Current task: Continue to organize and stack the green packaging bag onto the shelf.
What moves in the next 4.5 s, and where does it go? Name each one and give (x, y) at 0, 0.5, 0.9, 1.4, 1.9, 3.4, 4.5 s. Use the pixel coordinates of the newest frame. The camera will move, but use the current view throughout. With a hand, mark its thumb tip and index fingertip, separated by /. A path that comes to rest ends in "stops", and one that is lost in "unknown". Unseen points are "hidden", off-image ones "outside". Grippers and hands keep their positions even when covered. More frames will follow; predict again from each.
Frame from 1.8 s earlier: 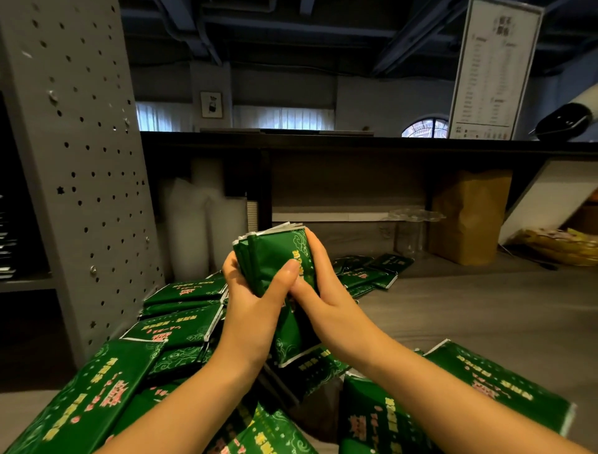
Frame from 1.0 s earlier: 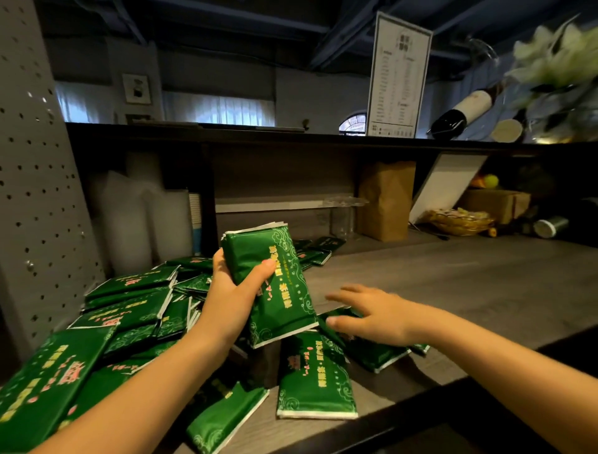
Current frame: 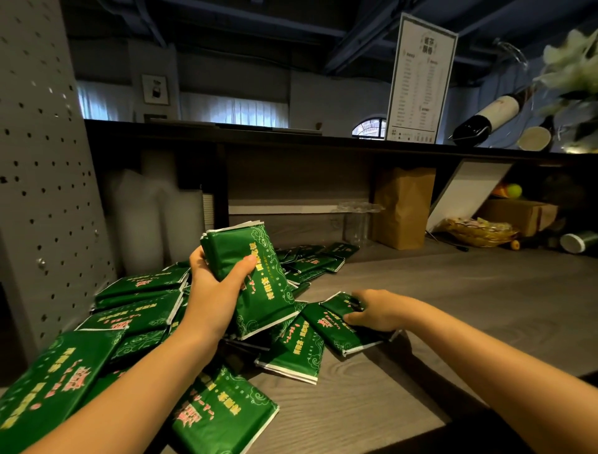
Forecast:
first stack of green packets: (250, 279) (240, 272) (211, 262) (224, 279) (239, 283) (225, 271) (227, 289)
green packet with yellow lettering: (360, 314) (339, 282) (259, 227) (233, 253) hidden hidden hidden
green packet with yellow lettering: hidden hidden hidden hidden hidden (306, 322) (267, 279)
left hand: (253, 254)/(224, 242) (238, 247)/(212, 236) (216, 242)/(209, 236) (220, 237)/(196, 230) (248, 262)/(223, 247) (229, 247)/(188, 227) (237, 246)/(221, 238)
right hand: (341, 316)/(351, 302) (329, 274)/(328, 248) (265, 229)/(257, 210) (238, 265)/(240, 230) (259, 253)/(251, 228) (311, 306)/(307, 284) (269, 243)/(279, 204)

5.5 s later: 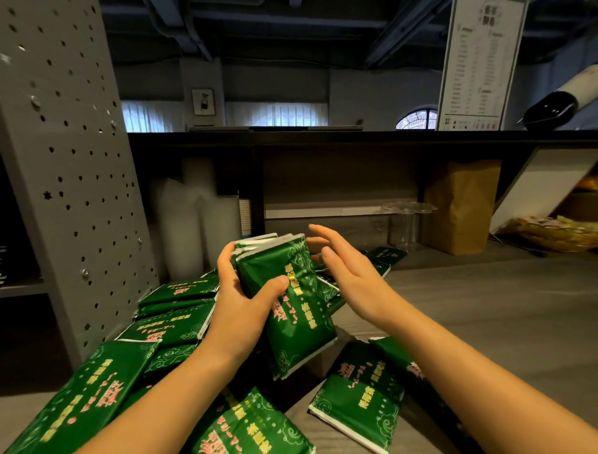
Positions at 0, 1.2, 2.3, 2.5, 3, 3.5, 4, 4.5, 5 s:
first stack of green packets: (286, 304) (325, 347) outside outside (331, 430) (27, 368) outside outside outside
left hand: (282, 276)/(243, 235) (329, 291)/(323, 262) (439, 443)/(327, 299) (414, 410)/(336, 308) (367, 376)/(291, 281) (138, 264)/(143, 226) outside outside outside
right hand: (322, 248)/(308, 226) (325, 325)/(351, 225) (387, 368)/(366, 296) (391, 358)/(362, 299) (337, 278)/(302, 263) (129, 313)/(162, 226) outside outside outside

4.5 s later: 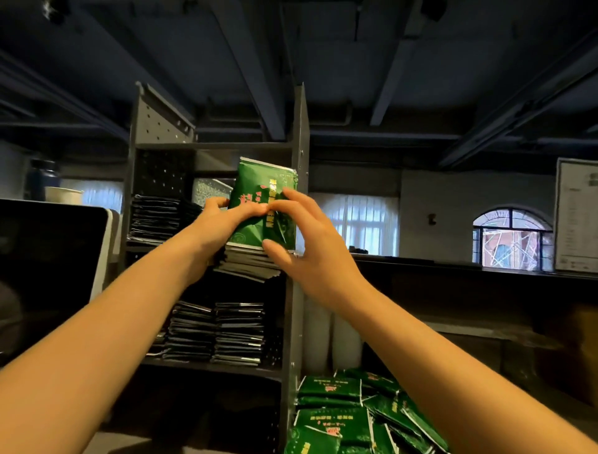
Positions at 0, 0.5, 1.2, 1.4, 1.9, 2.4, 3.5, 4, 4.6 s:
first stack of green packets: (262, 215) (232, 213) (204, 218) (198, 216) (198, 218) (215, 221) hidden hidden hidden
left hand: (264, 204)/(239, 202) (246, 192)/(247, 217) (197, 241)/(178, 207) (199, 254)/(171, 220) (202, 249)/(178, 214) (293, 298)/(290, 272) outside outside/(472, 435) outside/(474, 430)
right hand: (264, 242)/(266, 207) (233, 258)/(233, 193) (207, 245)/(216, 199) (198, 244)/(210, 201) (208, 234)/(213, 189) (309, 286)/(305, 280) outside (473, 435)/(465, 417) outside/(509, 439)

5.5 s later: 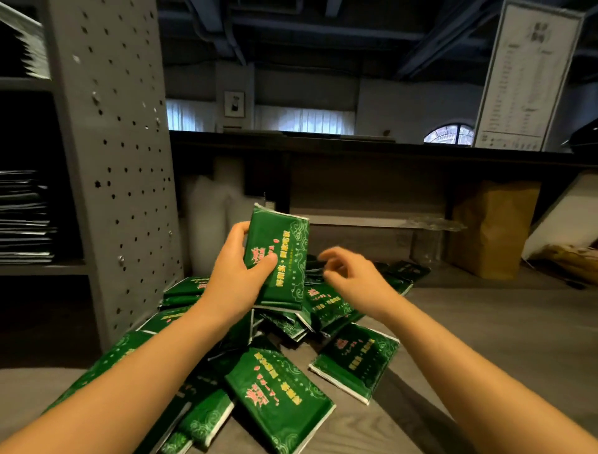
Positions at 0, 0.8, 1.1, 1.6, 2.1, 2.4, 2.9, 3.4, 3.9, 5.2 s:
second stack of green packets: (278, 259) (250, 275) (260, 285) (282, 295) (265, 289) (268, 290) (268, 296) (286, 309) (252, 277) (254, 292)
green packet with yellow lettering: (329, 305) (324, 285) (316, 282) hidden hidden hidden hidden hidden hidden hidden
green packet with yellow lettering: (355, 360) (355, 360) (355, 360) (355, 360) (348, 362) (350, 356) (327, 289) (298, 311) hidden hidden
green packet with yellow lettering: (278, 398) (278, 398) (278, 398) (278, 398) (278, 398) (278, 398) (278, 398) (278, 398) (278, 398) (291, 290)
left hand: (272, 253)/(268, 231) (248, 269)/(234, 245) (262, 278)/(259, 252) (279, 278)/(274, 257) (260, 271)/(254, 247) (263, 272)/(257, 247) (267, 278)/(268, 256) (293, 285)/(280, 256) (245, 257)/(238, 230) (256, 262)/(256, 234)
right hand: (322, 277)/(313, 259) (331, 267)/(321, 273) (334, 249)/(315, 252) (320, 263)/(309, 251) (356, 359)/(360, 319) (355, 341)/(348, 308) (333, 257)/(333, 231) (303, 274)/(318, 236) (297, 293)/(288, 281) (297, 277)/(295, 248)

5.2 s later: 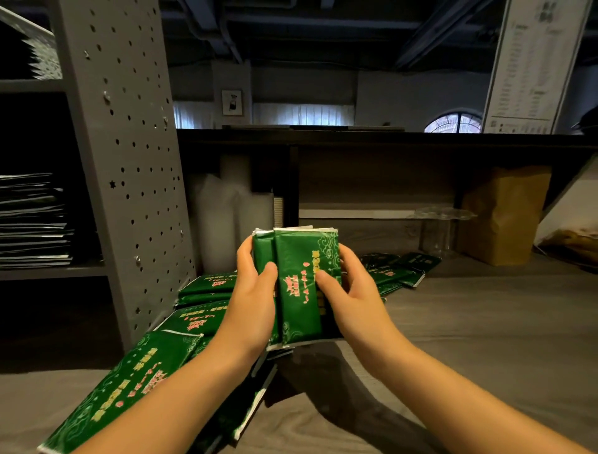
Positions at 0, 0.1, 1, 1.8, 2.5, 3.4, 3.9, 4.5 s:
second stack of green packets: (276, 286) (296, 290) (227, 256) (247, 268) (277, 276) (295, 284) (289, 283) (280, 277)
green packet with yellow lettering: hidden hidden (311, 312) (328, 326) (346, 304) (296, 282) hidden hidden
green packet with yellow lettering: hidden hidden hidden hidden (368, 341) (368, 341) (368, 341) (356, 305)
left hand: (274, 257)/(273, 228) (283, 256)/(277, 229) (225, 246)/(193, 206) (247, 255)/(222, 215) (273, 260)/(251, 221) (294, 264)/(274, 224) (287, 267)/(267, 224) (276, 261)/(257, 218)
right hand: (315, 270)/(312, 241) (310, 276)/(309, 238) (297, 262)/(296, 250) (305, 311)/(300, 288) (342, 309)/(349, 279) (298, 278)/(320, 231) (355, 296)/(350, 279) (355, 283)/(353, 247)

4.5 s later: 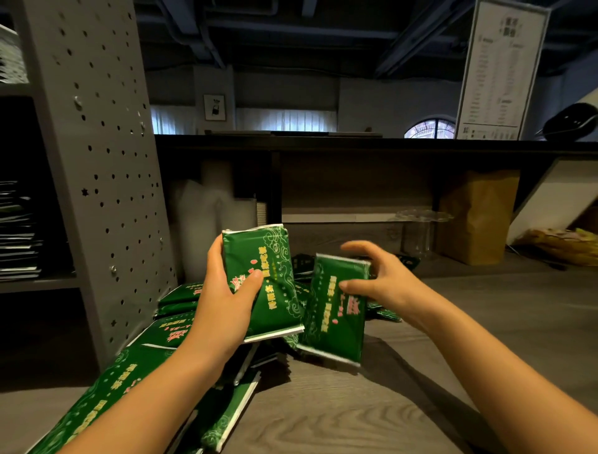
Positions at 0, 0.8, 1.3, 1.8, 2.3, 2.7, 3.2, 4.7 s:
second stack of green packets: (263, 283) (263, 290) (266, 298) (262, 299) (277, 301) (253, 278) (248, 282) (257, 288)
green packet with yellow lettering: (335, 308) (318, 293) (298, 298) (297, 295) (278, 301) hidden hidden hidden
left hand: (258, 267)/(238, 224) (264, 270)/(245, 228) (278, 282)/(265, 255) (258, 261)/(260, 249) (283, 271)/(263, 252) (252, 258)/(230, 241) (246, 264)/(230, 250) (260, 271)/(243, 248)
right hand: (337, 286)/(335, 251) (325, 256)/(337, 217) (309, 258)/(294, 245) (283, 279)/(316, 234) (276, 279)/(278, 258) (306, 246)/(296, 247) (332, 255)/(343, 253) (330, 305)/(330, 292)

